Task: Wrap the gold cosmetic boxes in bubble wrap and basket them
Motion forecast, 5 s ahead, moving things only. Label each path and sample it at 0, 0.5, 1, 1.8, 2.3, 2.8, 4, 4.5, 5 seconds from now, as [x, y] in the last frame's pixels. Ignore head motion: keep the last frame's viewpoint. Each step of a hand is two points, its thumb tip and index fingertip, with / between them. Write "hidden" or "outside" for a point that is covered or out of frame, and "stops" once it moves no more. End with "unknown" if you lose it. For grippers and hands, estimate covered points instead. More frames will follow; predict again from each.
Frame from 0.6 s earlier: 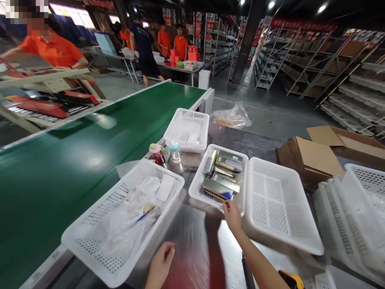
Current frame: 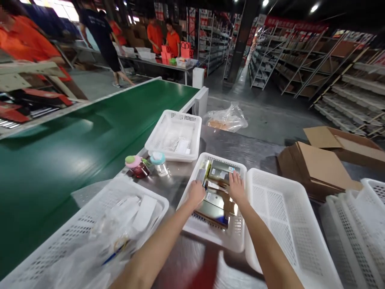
gold cosmetic box: hidden hidden [213, 200] [214, 197] [223, 177] [204, 255] outside outside outside
gold cosmetic box: [212, 211] [212, 211] [215, 214] [210, 211] hidden hidden outside outside outside
left hand: [203, 188]/[200, 181] [203, 183]/[198, 176] [204, 207]/[202, 199] [205, 202]/[199, 201] unknown
right hand: [230, 186]/[229, 175] [228, 183]/[227, 176] [217, 206]/[217, 197] [214, 195]/[213, 188] [229, 179]/[228, 174] [212, 267]/[216, 249] outside outside outside/[204, 287]

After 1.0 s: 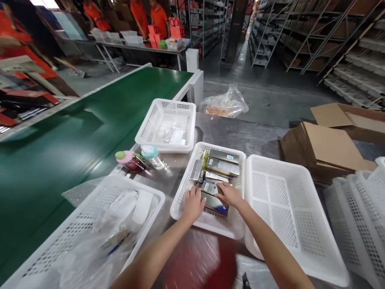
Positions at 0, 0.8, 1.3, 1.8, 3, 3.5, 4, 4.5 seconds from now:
gold cosmetic box: [212, 189] [211, 187] [221, 166] [200, 247] [190, 286] [195, 285] [201, 283] outside
gold cosmetic box: [214, 203] [205, 202] hidden hidden outside outside outside outside
right hand: [215, 195]/[216, 186] [210, 185]/[209, 178] [228, 167]/[227, 162] [209, 257]/[214, 238] outside/[201, 277] outside/[201, 274] outside/[206, 271] [213, 225]/[215, 212]

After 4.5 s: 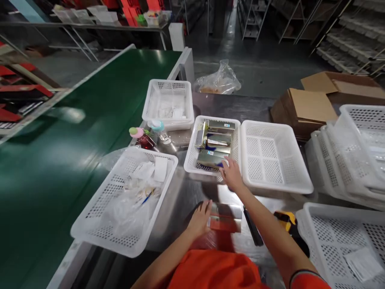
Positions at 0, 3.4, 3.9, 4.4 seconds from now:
gold cosmetic box: [224, 224] [227, 242] stops

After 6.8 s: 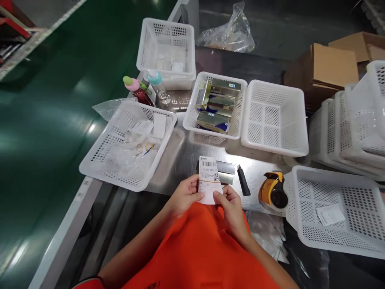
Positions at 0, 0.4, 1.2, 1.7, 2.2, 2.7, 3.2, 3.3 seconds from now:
gold cosmetic box: [221, 167] [221, 167] [212, 164] stops
gold cosmetic box: [224, 178] [224, 178] [209, 173] stops
white barcode label: [209, 180] [176, 180] [181, 176] [181, 173] [180, 175] [178, 175] stops
left hand: [208, 196]/[209, 178] [179, 191]/[178, 179] [184, 188]/[185, 176] [185, 187]/[186, 175] [184, 188]/[185, 175] stops
right hand: [213, 190]/[220, 199] [227, 189]/[227, 185] [219, 182]/[218, 173] [218, 179]/[218, 172] stops

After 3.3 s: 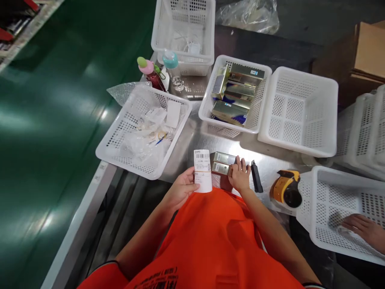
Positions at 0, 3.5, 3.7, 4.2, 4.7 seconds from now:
gold cosmetic box: [228, 160] hidden hidden hidden [238, 145]
gold cosmetic box: [225, 170] hidden hidden hidden [234, 155]
white barcode label: [203, 171] hidden [184, 144] stops
bubble wrap sheet: hidden [179, 198] [186, 194] [197, 185] [185, 204]
left hand: [204, 185]/[203, 168] [165, 250]/[186, 257] [105, 259]/[106, 250] [134, 242]/[131, 244] [162, 211]/[161, 200]
right hand: [232, 172]/[231, 168] [192, 174]/[198, 162] unknown

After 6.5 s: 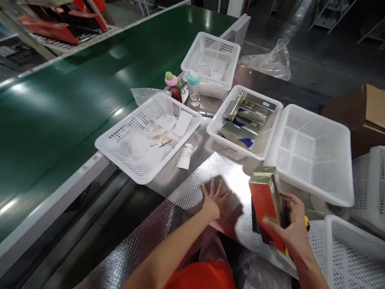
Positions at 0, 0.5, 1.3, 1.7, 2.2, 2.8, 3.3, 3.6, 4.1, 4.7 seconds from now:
gold cosmetic box: [276, 205] [223, 180] [209, 180] [206, 179] [207, 179] [213, 185] [209, 187] [209, 188] [209, 188] [207, 179]
gold cosmetic box: [265, 210] [218, 185] [203, 191] [201, 189] [200, 190] [207, 196] [206, 199] [206, 201] [206, 200] [201, 191]
bubble wrap sheet: [196, 205] [184, 212] [186, 211] [186, 213] [184, 214] [189, 212] [187, 216] [186, 218] [185, 217] [183, 213]
left hand: [223, 212]/[231, 191] [207, 199]/[212, 194] [195, 202]/[196, 191] [194, 202]/[191, 190] [194, 203]/[190, 191] [206, 208]/[209, 194] [210, 203]/[213, 198] [206, 201]/[212, 196] [206, 198]/[211, 190] [193, 205]/[192, 193]
right hand: [263, 215]/[281, 194] [218, 189]/[228, 174] [211, 199]/[213, 184] [209, 197]/[211, 184] [208, 196]/[210, 184] [235, 169]/[239, 163] [218, 191]/[215, 195] [216, 199]/[212, 193] [215, 201]/[211, 192] [200, 203]/[209, 181]

